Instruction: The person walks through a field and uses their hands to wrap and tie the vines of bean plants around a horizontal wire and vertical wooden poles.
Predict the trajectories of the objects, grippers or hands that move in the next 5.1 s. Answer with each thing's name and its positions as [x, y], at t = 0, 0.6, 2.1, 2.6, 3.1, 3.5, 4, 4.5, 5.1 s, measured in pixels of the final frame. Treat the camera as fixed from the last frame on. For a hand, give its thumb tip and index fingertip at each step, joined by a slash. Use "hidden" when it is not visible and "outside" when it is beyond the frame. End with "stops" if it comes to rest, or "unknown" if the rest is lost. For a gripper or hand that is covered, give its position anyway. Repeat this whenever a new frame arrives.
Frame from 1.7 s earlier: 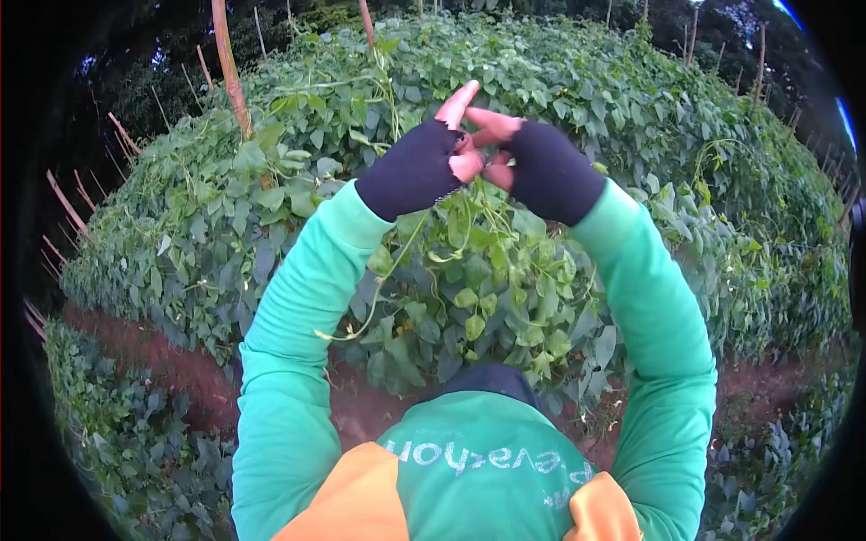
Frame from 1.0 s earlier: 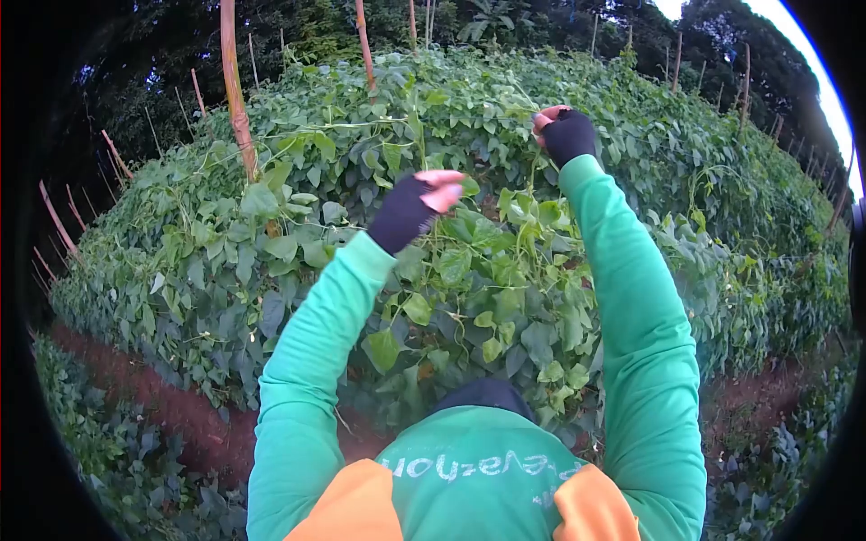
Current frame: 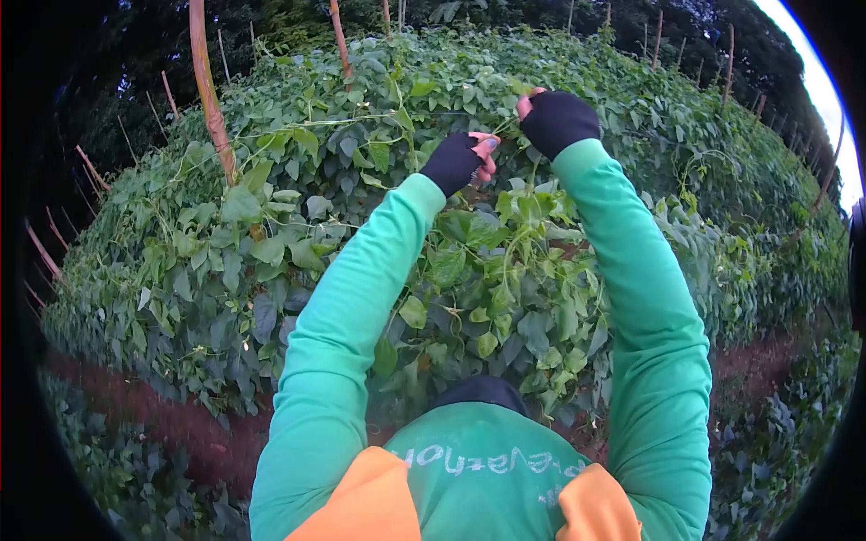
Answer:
long leafy bean vine: [507, 119] [477, 89] [429, 120] [417, 106] [402, 121] stops
short bean vine shoot: hidden hidden hidden hidden hidden [441, 308] [400, 264] [371, 229] [352, 232]
left hand: [493, 140]/[498, 144] [392, 87]/[411, 89] [431, 142]/[433, 129] [451, 161]/[414, 115] [426, 173]/[429, 178] [418, 308]/[422, 285] [386, 289]/[394, 269] [368, 248]/[367, 231] [344, 241]/[347, 236]
right hand: [527, 100]/[538, 108] [478, 84]/[479, 87] [452, 118]/[438, 113] [432, 96]/[423, 96] [466, 164]/[457, 160] [460, 324]/[458, 309] [405, 264]/[401, 257] [383, 217]/[383, 212] [361, 230]/[361, 226]

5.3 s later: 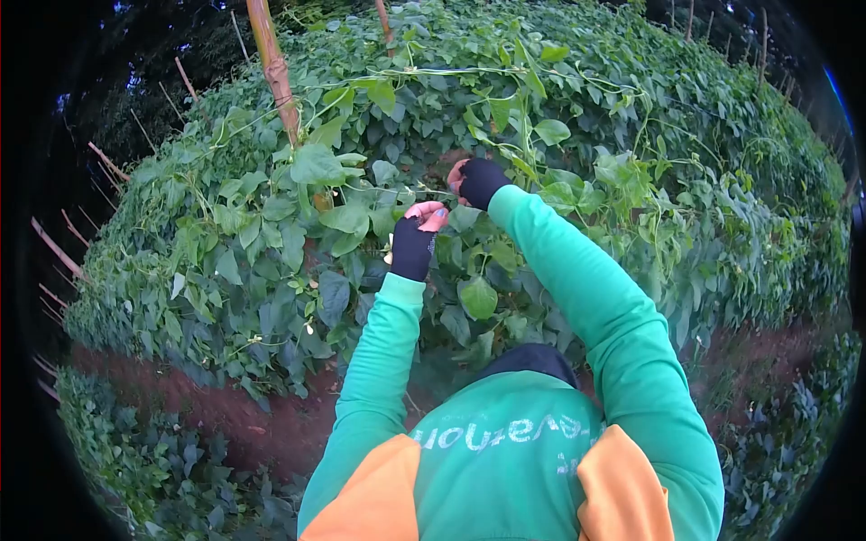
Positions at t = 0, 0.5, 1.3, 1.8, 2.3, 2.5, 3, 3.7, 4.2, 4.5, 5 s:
curved pale green bean vine: [641, 128] [641, 128] [641, 128] [641, 128] [641, 128] [640, 173] [637, 141] [645, 122] [607, 116] [592, 123] [656, 125]
left hand: [442, 211]/[439, 206] [445, 218]/[443, 204] [426, 200]/[430, 195] [441, 215]/[435, 197] [658, 214]/[686, 194] [662, 184]/[679, 170] [687, 156]/[683, 148] [647, 131]/[636, 120] [626, 114]/[614, 104] [592, 109]/[586, 102] [699, 146]/[690, 133]
right hand: [453, 186]/[451, 183] [454, 197]/[445, 190] [444, 197]/[443, 196] [532, 269]/[529, 254] [735, 212]/[742, 198] [686, 158]/[686, 134] [665, 138]/[654, 135] [661, 128]/[649, 125] [628, 120]/[623, 126] [628, 126]/[620, 132] [659, 148]/[662, 136]

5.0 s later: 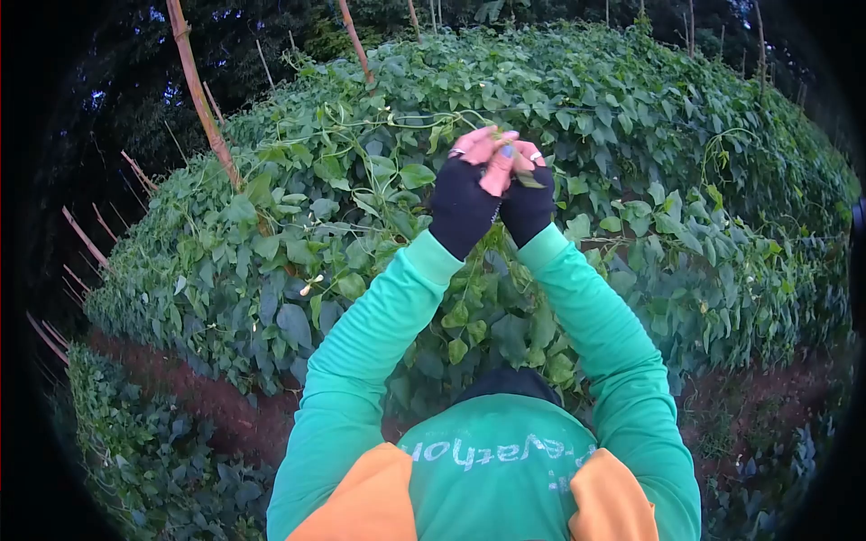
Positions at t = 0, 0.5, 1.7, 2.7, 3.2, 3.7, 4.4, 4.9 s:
curved pale green bean vine: [498, 141] [515, 129] [450, 115] [481, 152] [481, 152] [481, 152] [517, 152] [510, 208]
left hand: [506, 151]/[508, 140] [507, 143]/[502, 121] [401, 105]/[409, 96] [429, 207]/[430, 173] [444, 351]/[443, 334] [452, 356]/[456, 338] [553, 171]/[538, 160] [525, 208]/[526, 207]
right hand: [488, 166]/[491, 152] [512, 133]/[508, 136] [493, 122]/[488, 128] [667, 323]/[656, 323] unknown

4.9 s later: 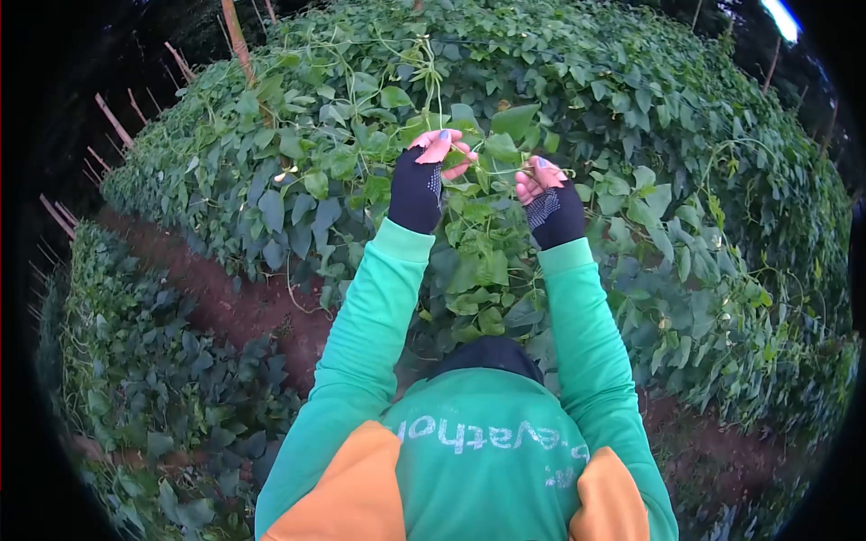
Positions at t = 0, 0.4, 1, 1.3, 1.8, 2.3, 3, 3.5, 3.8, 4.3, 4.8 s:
curved pale green bean vine: [441, 133] [439, 98] [374, 149] [374, 165] [379, 192] [427, 233] hidden hidden hidden hidden hidden
looping bean vine with broad leaf: hidden hidden hidden hidden hidden [507, 139] [526, 164] [510, 157] [506, 156] [506, 156] [487, 167]
left hand: [445, 132]/[457, 135] [449, 102]/[459, 104] [416, 201]/[424, 193] [400, 225]/[407, 221] [387, 240]/[407, 233] [330, 257]/[365, 256] [363, 161]/[391, 119] [494, 243]/[506, 232] [486, 262]/[497, 237] [461, 275]/[483, 248] [483, 194]/[477, 164]
right hand: [545, 164]/[534, 161] [514, 89]/[503, 88] [490, 183]/[474, 169] [473, 170]/[465, 164] [467, 187]/[442, 171] [503, 184]/[489, 164] [554, 180]/[551, 172] [541, 228]/[543, 220] [556, 222]/[542, 210] [568, 213]/[562, 202] [527, 257]/[525, 249]

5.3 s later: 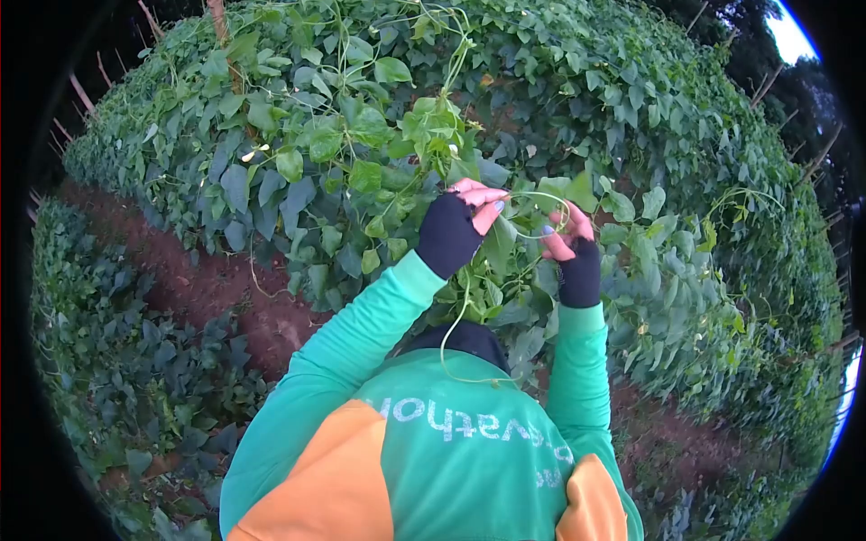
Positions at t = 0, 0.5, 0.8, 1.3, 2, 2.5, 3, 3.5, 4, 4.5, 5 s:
looping bean vine with broad leaf: [521, 196] [491, 269] [512, 313] [675, 287] [589, 9] [525, 23] [464, 38] outside [390, 9] outside outside
left hand: [497, 206]/[504, 194] [470, 236]/[478, 225] [495, 276]/[507, 267] [528, 266]/[547, 252] outside [413, 75]/[436, 52] [377, 84]/[389, 80] outside [392, 32]/[374, 3] outside [286, 33]/[297, 18]
right hand: [551, 232]/[559, 210] [541, 310]/[533, 280] [538, 352]/[528, 336] [718, 309]/[688, 239] [596, 29]/[591, 17] outside outside outside outside/[383, 6] [321, 1]/outside outside

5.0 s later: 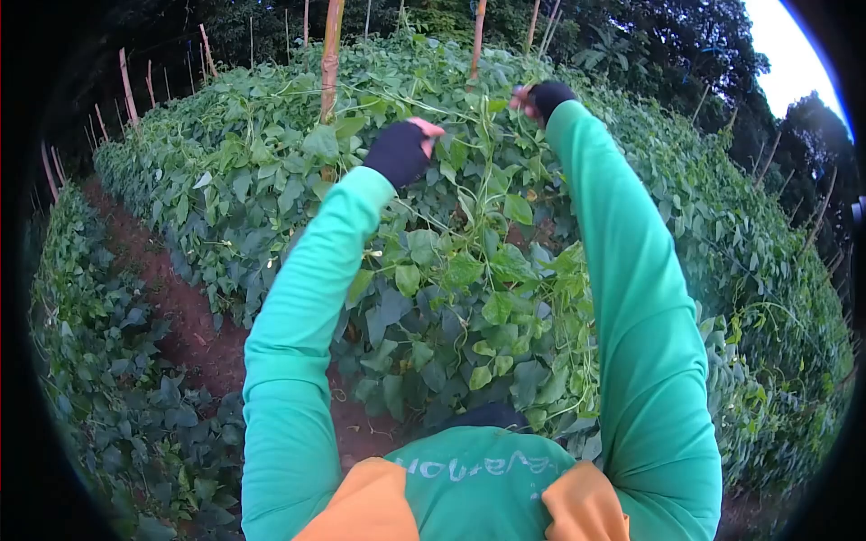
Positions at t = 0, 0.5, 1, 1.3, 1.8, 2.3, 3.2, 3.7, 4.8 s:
looping bean vine with broad leaf: [507, 108] [469, 126] [472, 117] [443, 123] hidden hidden hidden hidden hidden
thin trailing bean vine: [580, 412] [580, 412] [580, 412] [580, 412] [547, 406] [568, 408] [707, 308] [699, 290] [630, 213]
left hand: [427, 142]/[439, 128] [436, 144]/[441, 136] [439, 92]/[444, 79] [407, 121]/[418, 110] [582, 316]/[601, 310] [647, 325]/[649, 317] [681, 311]/[677, 286] [616, 296]/[622, 276] [623, 244]/[631, 242]
right hand: [515, 90]/[511, 97] [476, 116]/[484, 128] [615, 172]/[609, 159] [637, 353]/[634, 343] [578, 405]/[577, 387] [585, 413]/[596, 385] [694, 316]/[686, 306] [690, 296]/[680, 292] [633, 206]/[625, 208]

